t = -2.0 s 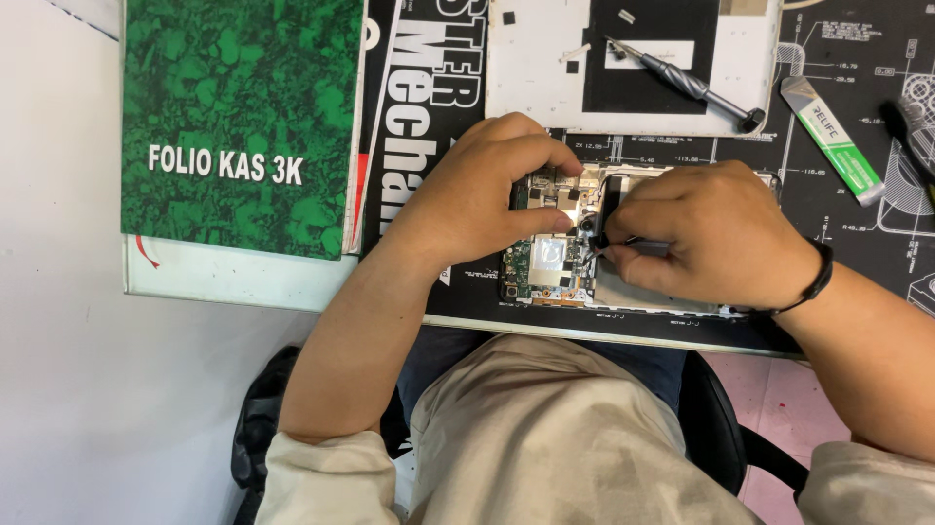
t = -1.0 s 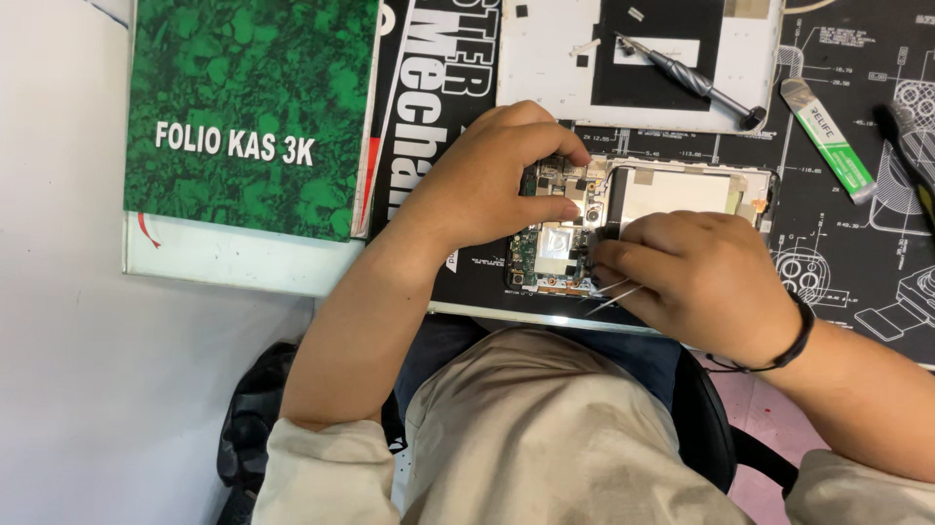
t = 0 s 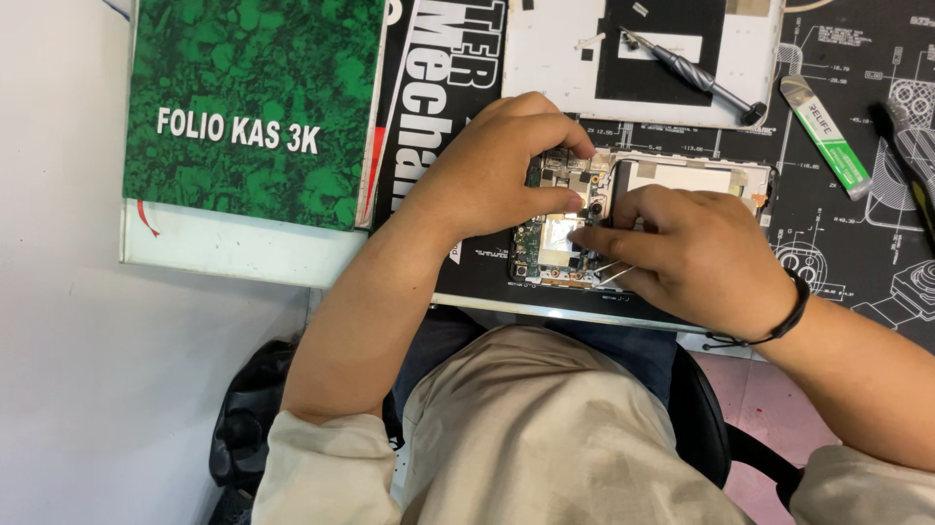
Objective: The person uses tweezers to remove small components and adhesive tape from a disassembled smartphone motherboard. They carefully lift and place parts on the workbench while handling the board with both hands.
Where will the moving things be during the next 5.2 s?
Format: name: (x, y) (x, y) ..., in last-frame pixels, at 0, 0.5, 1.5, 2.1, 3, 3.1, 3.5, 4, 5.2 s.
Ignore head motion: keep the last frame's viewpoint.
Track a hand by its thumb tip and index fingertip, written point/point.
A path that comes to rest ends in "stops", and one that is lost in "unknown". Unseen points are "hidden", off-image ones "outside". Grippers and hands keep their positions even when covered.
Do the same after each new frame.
curved metal tweezers: (614, 271) (620, 275) (633, 277) (619, 276) (644, 283) (671, 252) (843, 177) (865, 219) (865, 219)
left hand: (576, 209)/(584, 157) (576, 207)/(586, 155) (575, 207)/(584, 156) (576, 207)/(587, 155) (580, 205)/(589, 152) (579, 205)/(587, 152) (581, 196)/(584, 153) (584, 192)/(587, 149) (586, 189)/(584, 149)
right hand: (614, 268)/(584, 248) (622, 260)/(599, 241) (614, 268)/(616, 252) (609, 273)/(597, 251) (661, 298)/(662, 274) (689, 264)/(697, 245) (838, 209)/(852, 186) (611, 288)/(613, 269) (589, 287)/(599, 265)

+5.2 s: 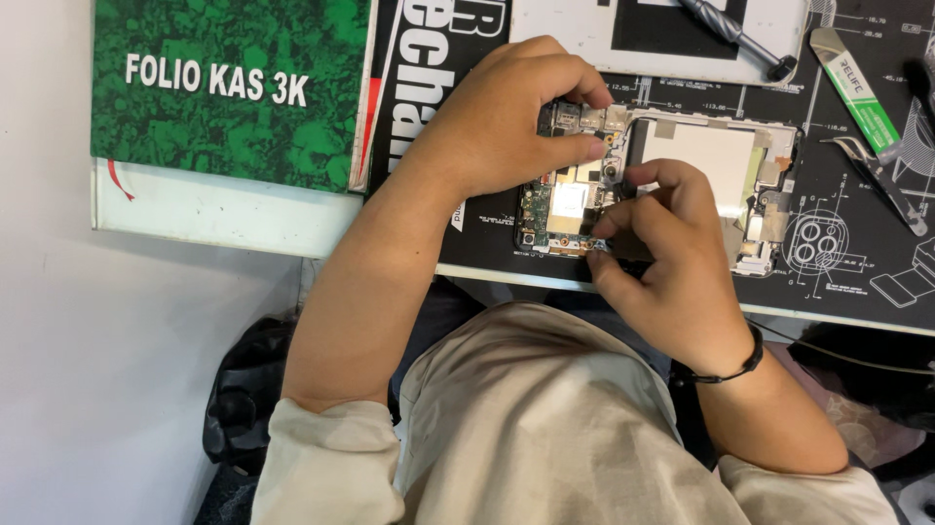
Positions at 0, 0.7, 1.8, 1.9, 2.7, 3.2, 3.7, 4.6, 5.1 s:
metal button strip with orange flex cable: (576, 245) (573, 249) (579, 248) (578, 248) (579, 249) (583, 255) (593, 258) (596, 247) (581, 245)
left hand: (597, 151)/(598, 105) (597, 153)/(598, 106) (602, 154)/(603, 105) (601, 154)/(603, 105) (599, 154)/(602, 106) (599, 171)/(599, 122) (569, 270)/(564, 241) (568, 256)/(555, 235) (547, 256)/(530, 226)
right hand: (598, 258)/(610, 234) (595, 266)/(612, 250) (606, 262)/(619, 243) (604, 263)/(620, 243) (604, 268)/(617, 244) (606, 270)/(619, 247) (610, 272)/(621, 246) (616, 264)/(626, 244) (609, 264)/(628, 247)

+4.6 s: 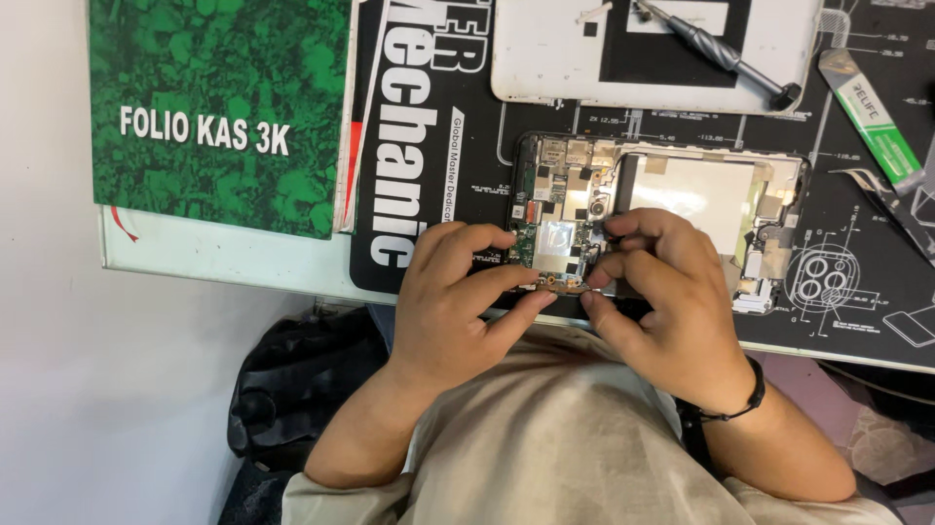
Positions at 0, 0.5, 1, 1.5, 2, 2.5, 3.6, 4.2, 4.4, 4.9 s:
metal button strip with orange flex cable: (567, 287) (554, 285) (560, 286) (554, 288) (555, 294) (555, 292) (557, 294) (601, 271) (621, 255) (770, 61)
left hand: (542, 293)/(528, 273) (520, 294)/(501, 266) (533, 296)/(525, 278) (530, 302)/(521, 287) (526, 307)/(520, 292) (531, 304)/(523, 288) (532, 307)/(524, 290) (536, 309)/(520, 276) (559, 286)/(560, 239) (743, 87)/outside
right hand: (594, 298)/(602, 280) (588, 297)/(605, 283) (589, 302)/(601, 283) (594, 296)/(592, 283) (592, 297)/(596, 287) (585, 301)/(589, 287) (575, 305)/(590, 284) (615, 282)/(632, 269) (645, 262)/(666, 248) (766, 102)/(793, 56)

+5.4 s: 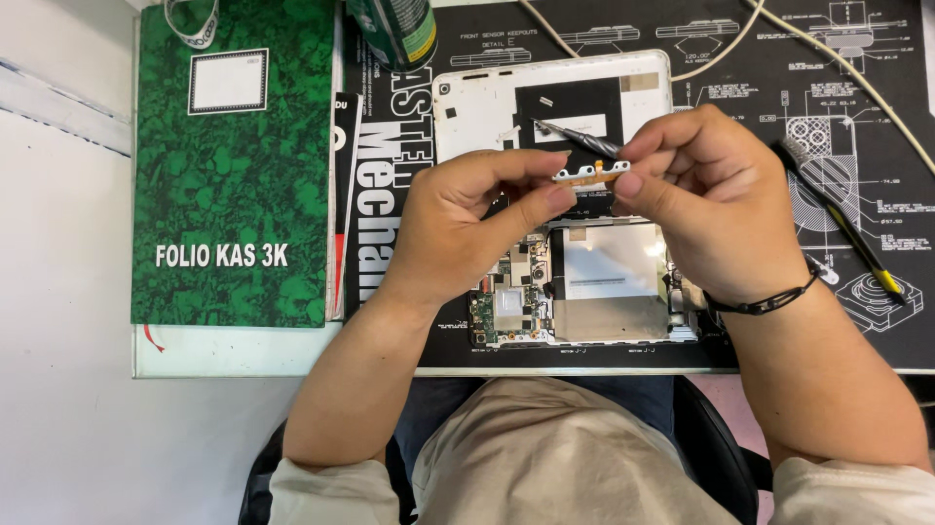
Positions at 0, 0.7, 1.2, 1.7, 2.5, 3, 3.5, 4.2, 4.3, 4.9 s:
metal button strip with orange flex cable: (592, 175) (597, 183) (607, 192) (612, 204) (615, 217) (607, 205) (606, 198) (598, 179) (596, 178) (586, 176)
left hand: (561, 203)/(562, 163) (561, 218)/(563, 186) (568, 239)/(563, 209) (570, 273)/(563, 229) (574, 272)/(566, 234) (580, 262)/(574, 218) (579, 247)/(575, 210) (572, 228)/(572, 186) (571, 215)/(568, 182) (546, 175)/(535, 151)
right hand: (626, 186)/(639, 150) (645, 175)/(631, 163) (650, 181)/(634, 169) (665, 208)/(648, 203) (676, 221)/(660, 217) (648, 208)/(640, 196) (647, 205)/(640, 170) (640, 197)/(642, 172) (633, 200)/(634, 176) (623, 185)/(623, 167)

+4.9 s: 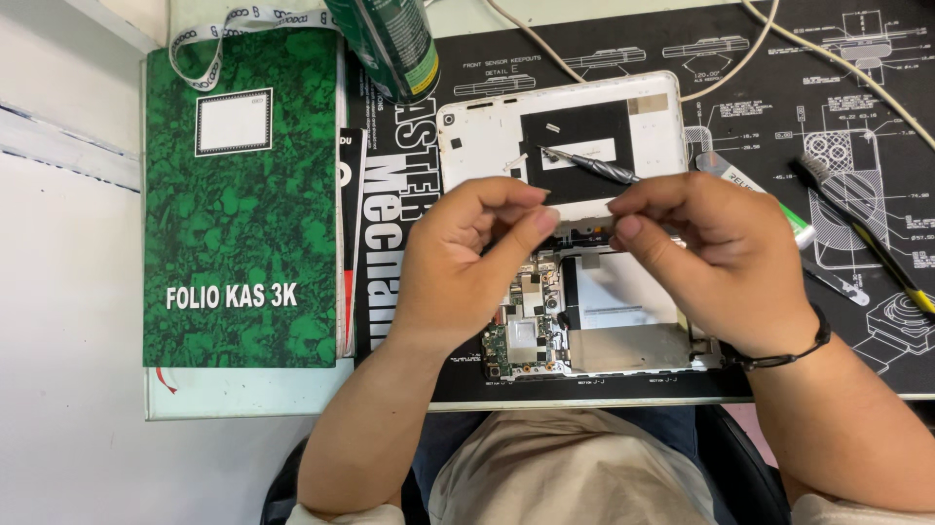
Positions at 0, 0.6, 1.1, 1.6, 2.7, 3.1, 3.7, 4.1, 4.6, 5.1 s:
metal button strip with orange flex cable: (587, 229) (584, 229) (589, 230) (612, 174) (596, 145) stops
silver precision screwdriver: (608, 171) (608, 171) (608, 171) (608, 171) (608, 171) (608, 171) (608, 171) (613, 170) (644, 169) (624, 181)
small piece of white tape: (573, 211) (569, 211) (580, 209) (511, 167) hidden hidden hidden hidden hidden hidden
left hand: (547, 223)/(536, 198) (562, 228)/(561, 210) (560, 238)/(563, 201) (517, 192)/(508, 148) (475, 163)/(475, 149) (495, 180)/(496, 166) (526, 204)/(519, 186) (517, 261)/(523, 226) (511, 263)/(514, 222) (513, 261)/(516, 222)
right hand: (625, 229)/(625, 212) (598, 245)/(603, 218) (615, 230)/(605, 215) (645, 187)/(646, 167) (605, 509)/(571, 501) outside (557, 379)/(561, 360) (628, 193)/(631, 165) (679, 187)/(682, 174) (649, 205)/(654, 180)

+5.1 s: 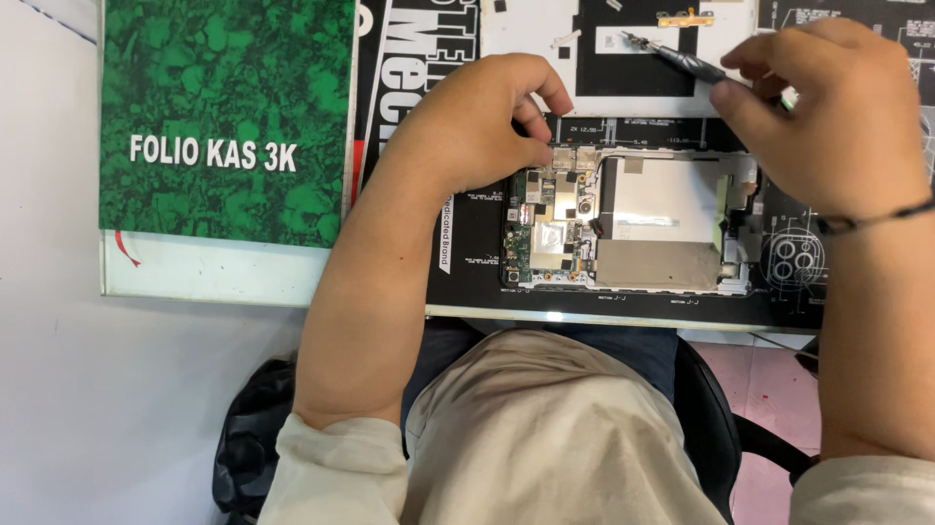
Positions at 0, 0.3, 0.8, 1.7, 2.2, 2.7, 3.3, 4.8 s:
left hand: (549, 155)/(559, 107) (546, 156)/(556, 112) (549, 153)/(554, 113) (573, 147)/(556, 106) (590, 142)/(560, 107) (583, 144)/(550, 109) stops
right hand: (720, 102)/(733, 71) (695, 290)/(607, 279) (630, 312)/(600, 287) (610, 271)/(569, 272) (584, 261)/(543, 268) (601, 276)/(593, 252) (604, 283)/(570, 277) (720, 216)/(735, 194)

